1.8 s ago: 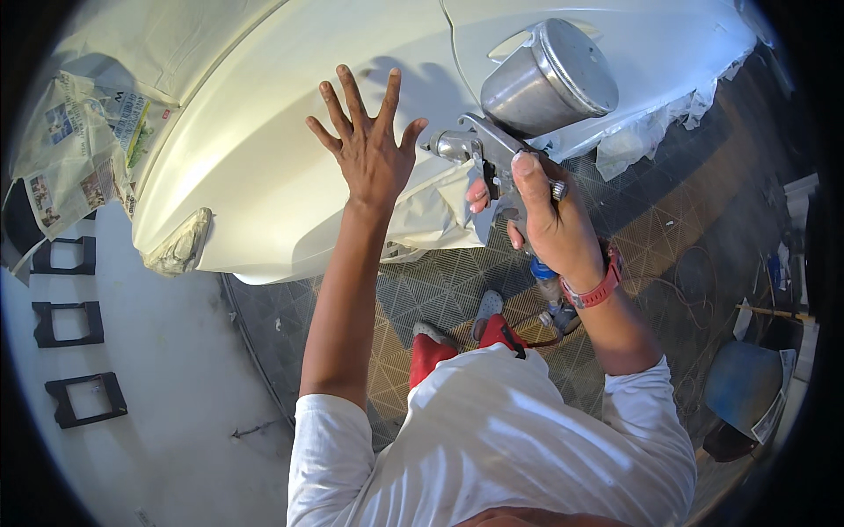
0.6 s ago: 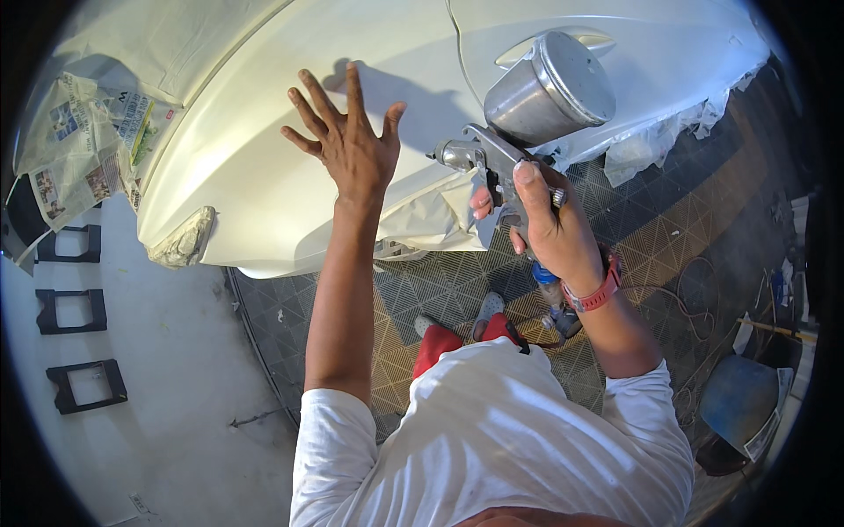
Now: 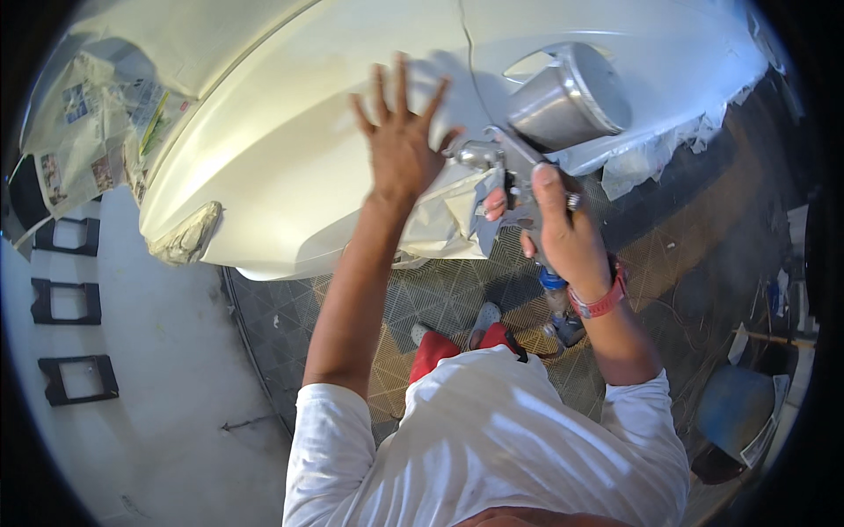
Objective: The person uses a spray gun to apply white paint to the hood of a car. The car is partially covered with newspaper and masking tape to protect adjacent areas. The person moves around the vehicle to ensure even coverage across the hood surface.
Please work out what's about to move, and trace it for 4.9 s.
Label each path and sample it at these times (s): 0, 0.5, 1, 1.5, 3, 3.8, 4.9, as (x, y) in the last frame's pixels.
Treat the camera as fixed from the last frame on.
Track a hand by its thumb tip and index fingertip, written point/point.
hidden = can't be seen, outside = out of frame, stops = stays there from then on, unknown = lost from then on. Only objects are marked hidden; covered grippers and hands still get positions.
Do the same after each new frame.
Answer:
silver spray gun with paint cup and air hose: (525, 155) (596, 65) (158, 186) (159, 163) (144, 204) (546, 17) (221, 227)
left hand: (460, 134)/(447, 83) (426, 358)/(428, 354) (370, 362)/(372, 361) (341, 367)/(343, 366) (353, 356)/(354, 355) (354, 347)/(356, 345) (353, 354)/(354, 353)
right hand: (540, 162)/(501, 165) (643, 49)/(541, 92) (109, 177)/(173, 166) (114, 155)/(178, 148) (109, 199)/(166, 196) outside/(521, 19) (193, 227)/(239, 219)

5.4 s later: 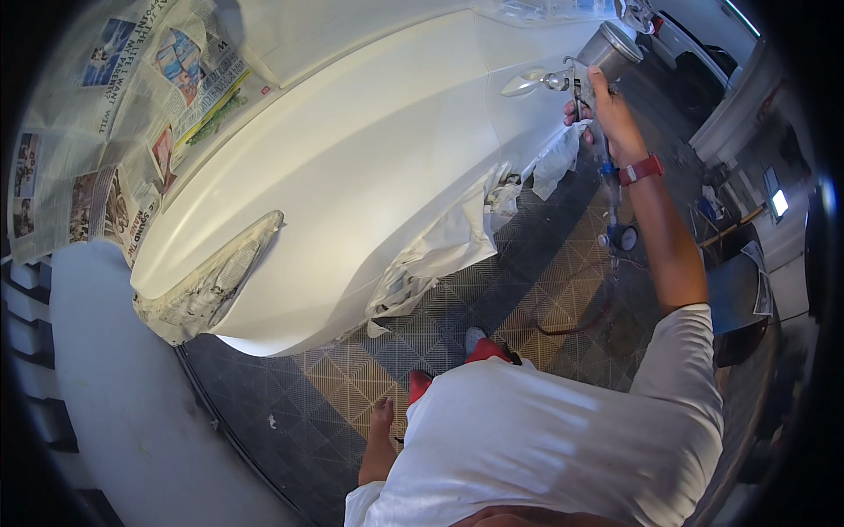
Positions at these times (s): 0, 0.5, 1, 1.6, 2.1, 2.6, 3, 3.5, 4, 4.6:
silver spray gun with paint cup and air hose: (589, 86) (534, 132) (418, 231) (591, 117) (565, 146) (436, 242) (556, 164) (574, 180) (497, 238) (590, 177)
right hand: (591, 68)/(571, 92) (546, 121)/(516, 147) (439, 205)/(398, 232) (599, 102)/(570, 121) (574, 137)/(547, 156) (448, 240)/(417, 245) (563, 158)/(537, 174) (577, 174)/(557, 186) (509, 244)/(482, 245) (589, 169)/(572, 181)

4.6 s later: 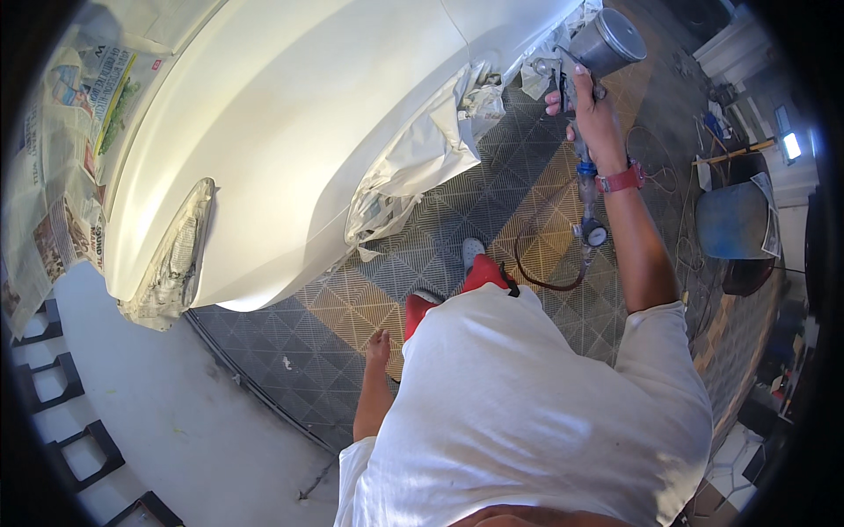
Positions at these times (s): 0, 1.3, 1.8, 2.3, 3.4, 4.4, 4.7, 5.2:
silver spray gun with paint cup and air hose: (578, 76) (558, 121) (522, 129) (550, 103) (530, 91) (417, 206) (475, 150) (566, 74)
left hand: (386, 329)/(382, 331) (519, 222)/(520, 206) (529, 206)/(535, 200) (543, 175)/(549, 172) (420, 313)/(411, 312) (418, 363)/(411, 362) (427, 354)/(420, 355) (437, 332)/(432, 333)
right hand: (575, 67)/(555, 81) (557, 139)/(541, 123) (526, 141)/(507, 136) (547, 112)/(534, 110) (522, 98)/(512, 108) (417, 228)/(405, 212) (474, 166)/(465, 170) (568, 71)/(553, 85)

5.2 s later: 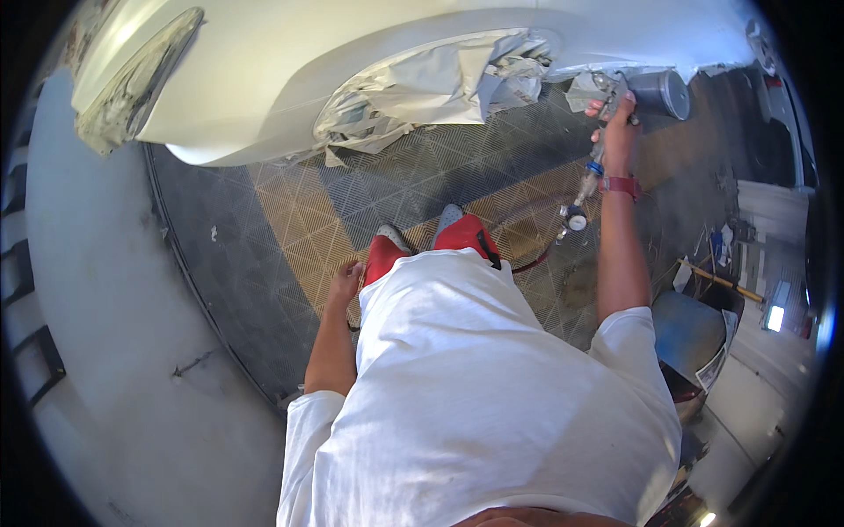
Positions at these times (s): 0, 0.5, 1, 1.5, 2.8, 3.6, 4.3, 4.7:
silver spray gun with paint cup and air hose: (622, 95) (460, 94) (488, 70) (654, 65) (580, 23) outside outside (703, 16)
right hand: (627, 93)/(603, 97) (458, 104)/(443, 104) (490, 73)/(465, 80) (659, 62)/(627, 69) (593, 20)/(554, 39) outside outside (714, 9)/(672, 15)

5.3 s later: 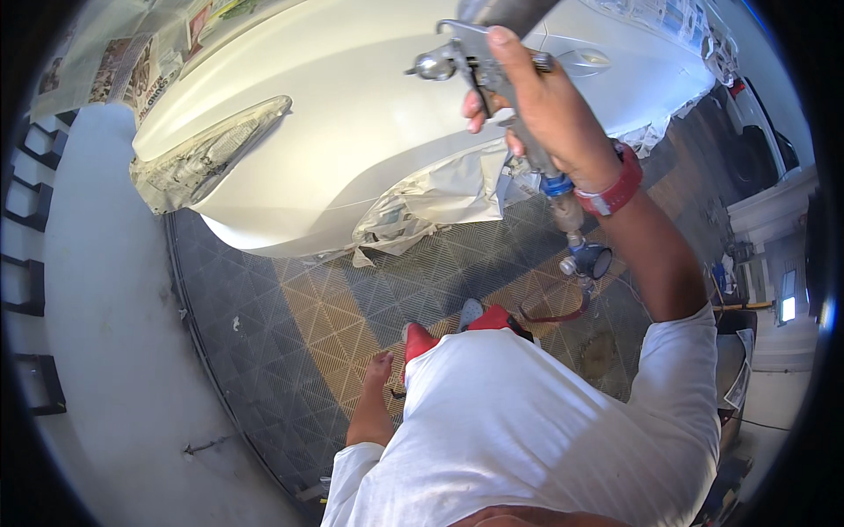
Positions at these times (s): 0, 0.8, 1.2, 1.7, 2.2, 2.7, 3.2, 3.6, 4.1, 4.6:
silver spray gun with paint cup and air hose: (483, 59) (619, 29) (624, 10) outside outside outside outside outside outside outside
left hand: (391, 353)/(387, 354) (391, 351)/(387, 352) (388, 351)/(385, 353) (389, 356)/(382, 356) (382, 187)/(364, 164) (358, 11)/outside (350, 11)/outside (227, 47)/(201, 44) (251, 61)/(229, 40) (245, 330)/(236, 339)
right hand: (490, 35)/(470, 82) (621, 7)/(604, 34) outside/(607, 15) outside outside outside outside outside outside outside

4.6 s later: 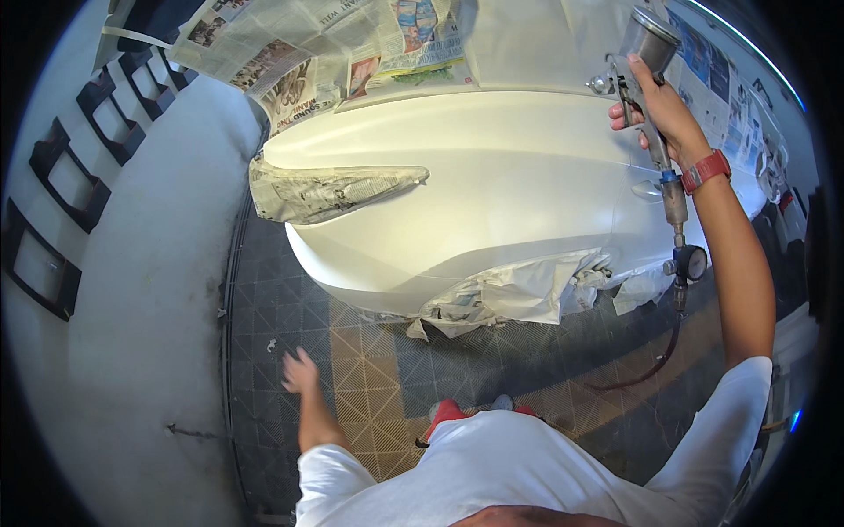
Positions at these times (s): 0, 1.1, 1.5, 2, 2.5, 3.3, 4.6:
silver spray gun with paint cup and air hose: (633, 86) (659, 93) (706, 120) (635, 110) (539, 104) (713, 170) (698, 212)
left hand: (301, 350)/(286, 354) (389, 430)/(391, 438) (398, 416)/(401, 424) (390, 416)/(392, 425) (390, 418)/(392, 424) (399, 410)/(398, 417) (394, 411)/(392, 415)
right hand: (626, 55)/(619, 83) (654, 69)/(647, 98) (701, 90)/(696, 110) (639, 82)/(624, 112) (542, 68)/(522, 117) (714, 145)/(698, 166) (707, 200)/(684, 215)

